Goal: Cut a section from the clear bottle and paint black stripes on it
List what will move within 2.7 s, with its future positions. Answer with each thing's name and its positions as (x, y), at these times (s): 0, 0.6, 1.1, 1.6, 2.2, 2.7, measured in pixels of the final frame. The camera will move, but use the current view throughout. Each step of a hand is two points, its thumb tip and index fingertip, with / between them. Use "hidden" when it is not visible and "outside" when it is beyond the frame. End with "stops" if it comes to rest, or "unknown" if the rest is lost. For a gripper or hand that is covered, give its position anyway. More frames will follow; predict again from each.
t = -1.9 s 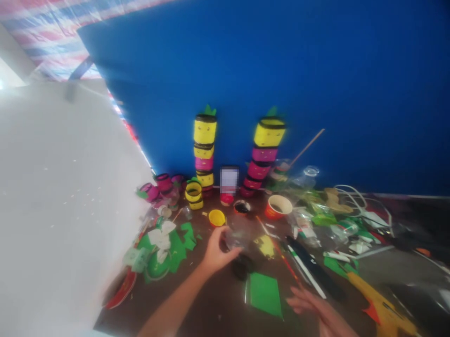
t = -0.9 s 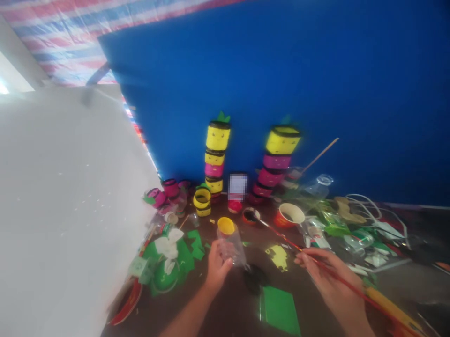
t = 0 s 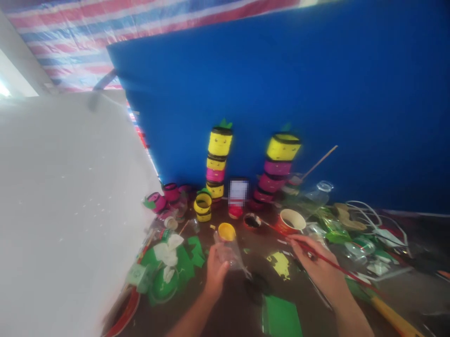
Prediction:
long red paintbrush: (295, 243) (282, 237) (280, 235) (279, 234) (290, 236) (303, 260)
right hand: (292, 242)/(289, 240) (272, 230)/(270, 230) (271, 229)/(268, 231) (267, 229)/(265, 234) (276, 229)/(275, 233) (309, 260)/(304, 257)

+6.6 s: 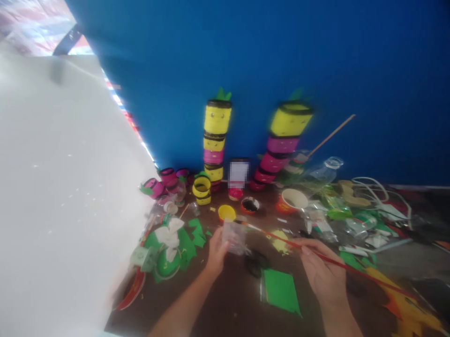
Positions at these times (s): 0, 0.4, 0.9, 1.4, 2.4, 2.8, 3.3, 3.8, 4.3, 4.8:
long red paintbrush: hidden (300, 247) (298, 248) (298, 248) (297, 248) (299, 229) (277, 216) (281, 216) (300, 229) (289, 243)
left hand: (227, 242)/(231, 228) (224, 238)/(231, 229) (224, 240)/(232, 230) (222, 239)/(231, 228) (217, 234)/(231, 229) (210, 231)/(229, 225) (221, 237)/(228, 224) (223, 236)/(229, 223) (228, 238)/(229, 223) (235, 245)/(232, 226)

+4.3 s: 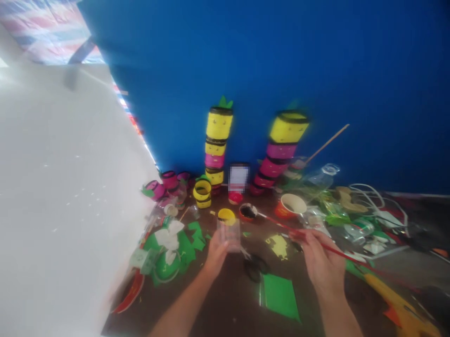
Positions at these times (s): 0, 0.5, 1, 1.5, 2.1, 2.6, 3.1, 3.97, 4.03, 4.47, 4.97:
long red paintbrush: (298, 233) (288, 247) hidden hidden (289, 257) (290, 257) (289, 256) (294, 255) (295, 255) (298, 256) (303, 257)
left hand: (227, 241)/(228, 226) (234, 248)/(231, 230) (233, 247)/(232, 229) (236, 249)/(231, 231) (237, 249)/(230, 230) (236, 248)/(230, 230) (236, 248)/(230, 230) (228, 248)/(234, 234) (227, 248)/(234, 234) (227, 249)/(234, 234) (224, 247)/(234, 234)
right hand: (304, 232)/(299, 231) (288, 244)/(284, 244) unknown

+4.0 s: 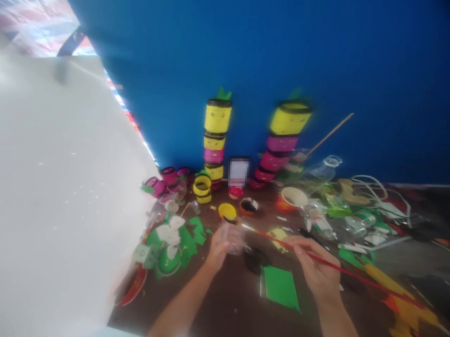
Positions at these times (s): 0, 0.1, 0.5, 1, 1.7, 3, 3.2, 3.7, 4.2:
clear plastic bottle section: (233, 236) (234, 236) (233, 237) (232, 237) (230, 234) (228, 232) (228, 230) (227, 228) (230, 230)
long red paintbrush: (295, 248) (295, 248) (299, 249) (304, 249) (301, 247) (300, 239) (297, 235) (276, 208) (280, 211)
left hand: (229, 242)/(235, 228) (228, 242)/(235, 228) (228, 243)/(235, 229) (224, 241)/(235, 228) (220, 235)/(230, 227) (216, 230)/(231, 227) (216, 229)/(229, 223) (217, 228)/(231, 224) (222, 234)/(233, 224)
right hand: (293, 244)/(288, 246) (293, 244)/(289, 245) (298, 248)/(295, 248) (307, 249)/(303, 250) (302, 244)/(293, 242) (305, 237)/(296, 237) (290, 229)/(287, 228) (263, 206)/(266, 215) (267, 207)/(266, 212)

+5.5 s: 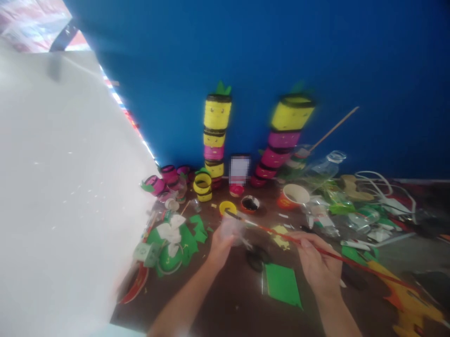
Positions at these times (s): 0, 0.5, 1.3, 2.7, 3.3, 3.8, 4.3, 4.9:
long red paintbrush: hidden (295, 242) (289, 244) (306, 247) (295, 243) (294, 242) (301, 244) (299, 243)
left hand: (234, 235)/(233, 221) (233, 235)/(233, 220) (235, 235)/(230, 218) (222, 229)/(227, 218) (225, 233)/(232, 219) (224, 233)/(231, 219) (221, 230)/(233, 223) (221, 230)/(234, 223)

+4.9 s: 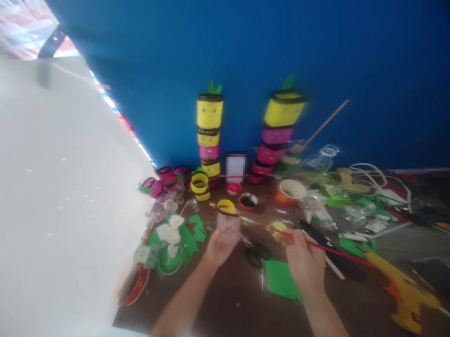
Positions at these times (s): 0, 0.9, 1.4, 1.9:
long red paintbrush: (295, 238) (301, 232) (273, 201) (276, 195)
right hand: (295, 232)/(287, 232) (309, 227)/(297, 226) (260, 199)/(265, 207) (265, 192)/(268, 202)

